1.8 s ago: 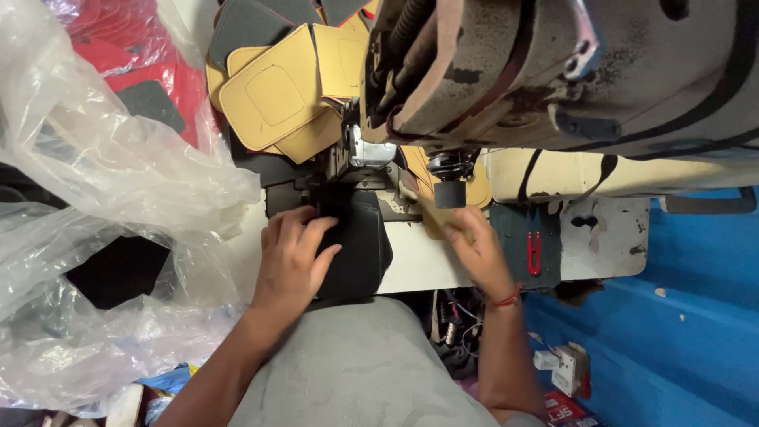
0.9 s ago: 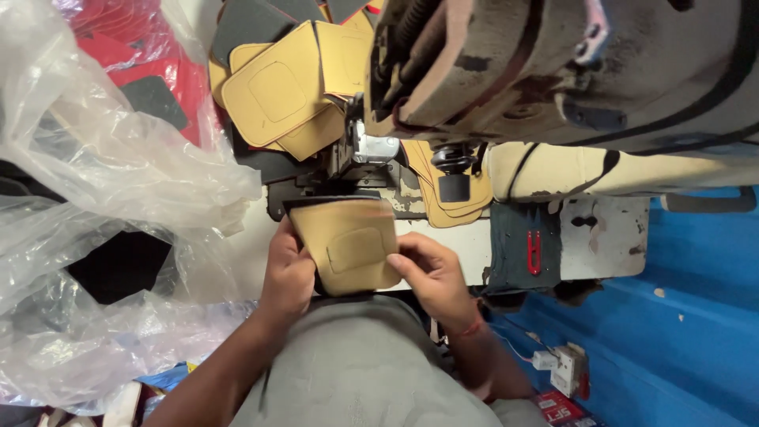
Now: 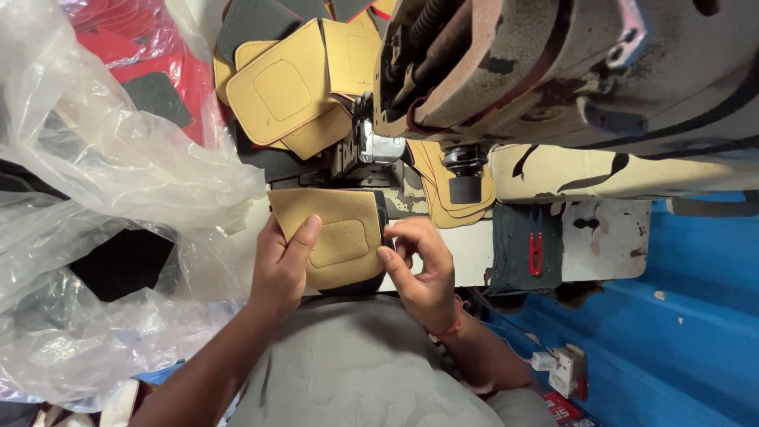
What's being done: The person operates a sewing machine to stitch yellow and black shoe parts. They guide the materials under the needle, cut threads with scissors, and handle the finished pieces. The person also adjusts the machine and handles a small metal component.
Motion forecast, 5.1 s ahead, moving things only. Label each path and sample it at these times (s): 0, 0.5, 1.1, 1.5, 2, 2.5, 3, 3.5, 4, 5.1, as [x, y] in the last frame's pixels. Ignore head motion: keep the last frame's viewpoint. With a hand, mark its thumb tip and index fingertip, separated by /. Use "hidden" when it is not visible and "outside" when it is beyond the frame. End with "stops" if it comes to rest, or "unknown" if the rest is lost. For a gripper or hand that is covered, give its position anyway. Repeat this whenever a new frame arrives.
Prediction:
yellow shoe piece: [331, 238] [315, 202] [316, 185] [313, 179] [317, 180] [316, 170] [312, 137] [310, 115] [296, 118] [294, 157]
left hand: [312, 220]/[320, 205] [297, 174]/[297, 151] [299, 155]/[301, 130] [298, 148]/[304, 122] [313, 223]/[317, 203] [312, 208]/[319, 196] [314, 176]/[321, 163] [316, 150]/[319, 137] [313, 147]/[313, 145] [296, 171]/[298, 142]
right hand: [382, 248]/[386, 234] [364, 213]/[361, 216] [634, 198]/[653, 192] [638, 215]/[655, 199] [366, 242]/[358, 236] [362, 233]/[351, 238] [362, 201]/[349, 211] [337, 271]/[335, 264] [339, 267]/[337, 260] [337, 264]/[335, 257]

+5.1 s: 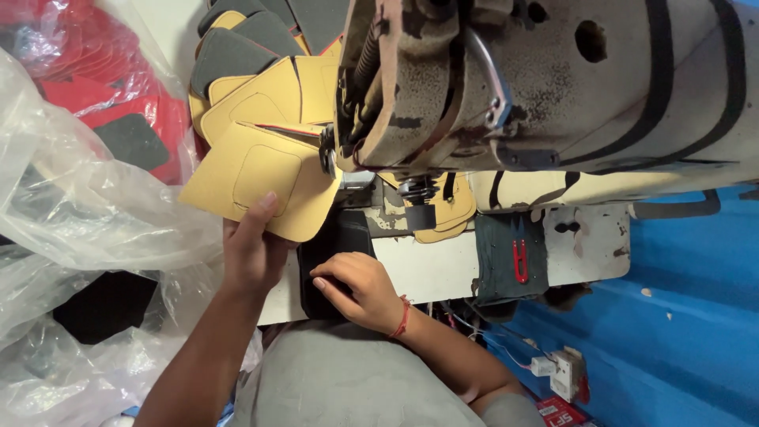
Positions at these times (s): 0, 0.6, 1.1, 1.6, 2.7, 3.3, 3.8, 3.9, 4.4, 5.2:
yellow shoe piece: [266, 180] [275, 186] [273, 171] [277, 170] [292, 186] [292, 208] [296, 212] [295, 209] [296, 200] [280, 150]
left hand: [269, 195]/[270, 165] [287, 201]/[291, 186] [289, 182]/[295, 173] [270, 194]/[305, 205] [275, 186]/[260, 165] [274, 211]/[256, 189] [289, 233]/[265, 199] [293, 230]/[269, 183] [288, 222]/[291, 180] [289, 187]/[257, 145]
right hand: [318, 283]/[316, 276] [315, 283]/[314, 275] [316, 280]/[317, 274] [322, 279]/[323, 270] [319, 264]/[318, 240] [326, 272]/[324, 271] [342, 277]/[339, 284] [344, 275]/[338, 284] [342, 271]/[340, 281] [344, 219]/[330, 228]

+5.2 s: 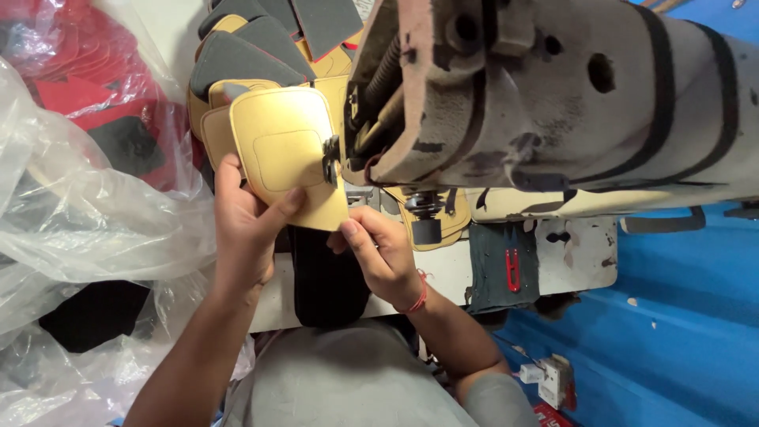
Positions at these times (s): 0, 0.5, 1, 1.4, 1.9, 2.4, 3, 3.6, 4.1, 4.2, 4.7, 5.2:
yellow shoe piece: [288, 154] [285, 111] [280, 98] [256, 189] stops
yellow shoe piece: hidden hidden hidden hidden hidden [417, 203] [419, 204] [431, 231] [319, 265] [314, 266] [309, 265] [298, 244]
black shoe piece: [328, 279] [328, 279] [328, 279] [328, 279] [328, 279] [352, 289] [368, 310] [321, 276] hidden hidden hidden hidden
left hand: [297, 191]/[265, 149] [290, 149]/[248, 91] [290, 137]/[240, 81] [281, 204]/[252, 184] [328, 262]/[305, 234] [323, 293]/[341, 267] [356, 307]/[353, 296] [306, 251]/[314, 238] [292, 256]/[308, 233] [281, 251]/[304, 234] [292, 255]/[303, 230] [280, 230]/[291, 203]
right hand: [349, 224]/[335, 232] [607, 216]/[627, 208] [606, 218]/[635, 208] [459, 219]/[484, 202] [430, 204]/[460, 176] [430, 200]/[458, 171] [435, 197]/[460, 172] [441, 237]/[437, 230] [354, 280]/[346, 273] [353, 282]/[351, 260] [353, 281]/[361, 252] [348, 254]/[343, 246]

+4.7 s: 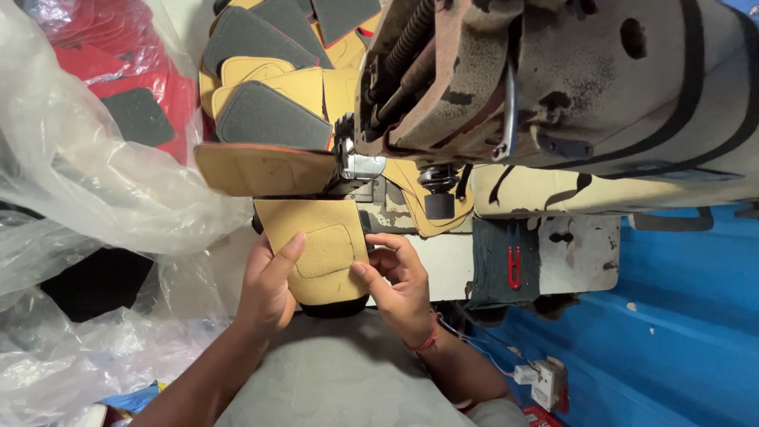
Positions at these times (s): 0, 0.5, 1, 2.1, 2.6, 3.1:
yellow shoe piece: [314, 249] [305, 227] [305, 209] [304, 188] [308, 189] [302, 181]
left hand: [298, 237]/[311, 214] [289, 210]/[301, 185] [289, 191]/[298, 173] [287, 170]/[295, 148] [299, 225]/[304, 195] [290, 215]/[304, 195]
right hand: [358, 268]/[366, 239] [354, 239]/[350, 231] [349, 228]/[345, 226] [608, 226]/[622, 217] [350, 249]/[340, 249] [350, 238]/[328, 239]

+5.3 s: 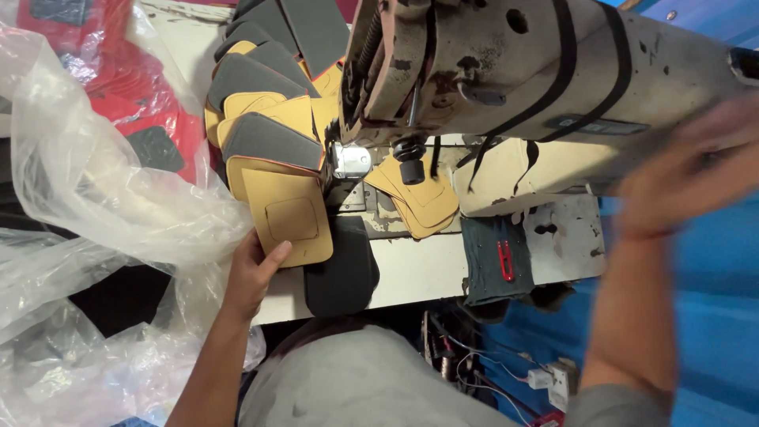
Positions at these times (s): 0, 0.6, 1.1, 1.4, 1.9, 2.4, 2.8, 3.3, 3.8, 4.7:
yellow shoe piece: [289, 218] [292, 216] [289, 217] [292, 217] [288, 217] [286, 212] [289, 191] stops
small metal bobbin cover: [355, 160] [355, 160] [359, 164] [364, 165] [369, 165] [370, 156] [384, 171] [399, 187] [411, 201] [411, 201]
left hand: [287, 243]/[285, 220] [286, 248]/[279, 236] [283, 248]/[278, 241] [286, 247]/[280, 240] [280, 245]/[278, 231] [273, 241]/[253, 227] [298, 245]/[287, 239] [332, 177]/[335, 170] [362, 222]/[357, 201] [379, 308]/[374, 289]
right hand: [688, 136]/[700, 122] [368, 157]/[377, 159] [375, 161]/[372, 160] [385, 161]/[382, 158] [377, 169]/[372, 155] [384, 154]/[382, 160] [378, 158]/[380, 171] [381, 154]/[373, 162] [438, 207]/[441, 203] [541, 163]/[542, 153]

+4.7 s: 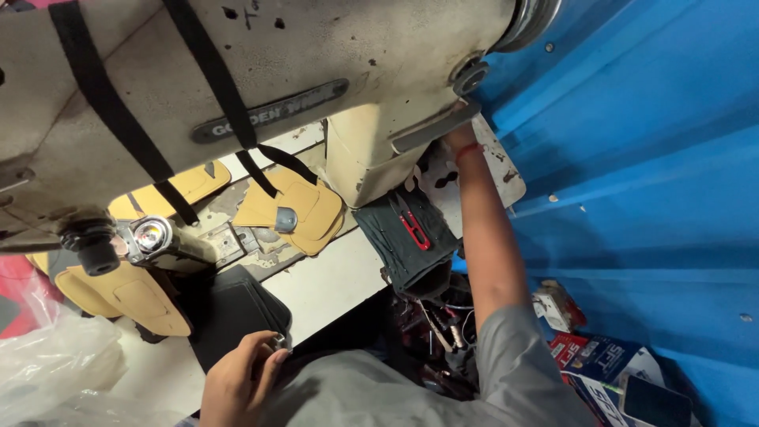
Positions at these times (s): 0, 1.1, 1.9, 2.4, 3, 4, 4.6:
small round metal bobbin: [281, 340] [280, 269] stops
left hand: [283, 353]/[271, 335] [364, 279]/[367, 257] [347, 383]/[347, 373] [350, 334]/[353, 327] [363, 300]/[368, 288] [346, 349]/[350, 341] [368, 334]/[368, 338]
right hand: [435, 109]/[433, 99] [374, 300]/[365, 303] [444, 136]/[442, 118] [465, 129]/[456, 122] [463, 117]/[456, 96] [464, 91]/[457, 72] [447, 108]/[450, 91]

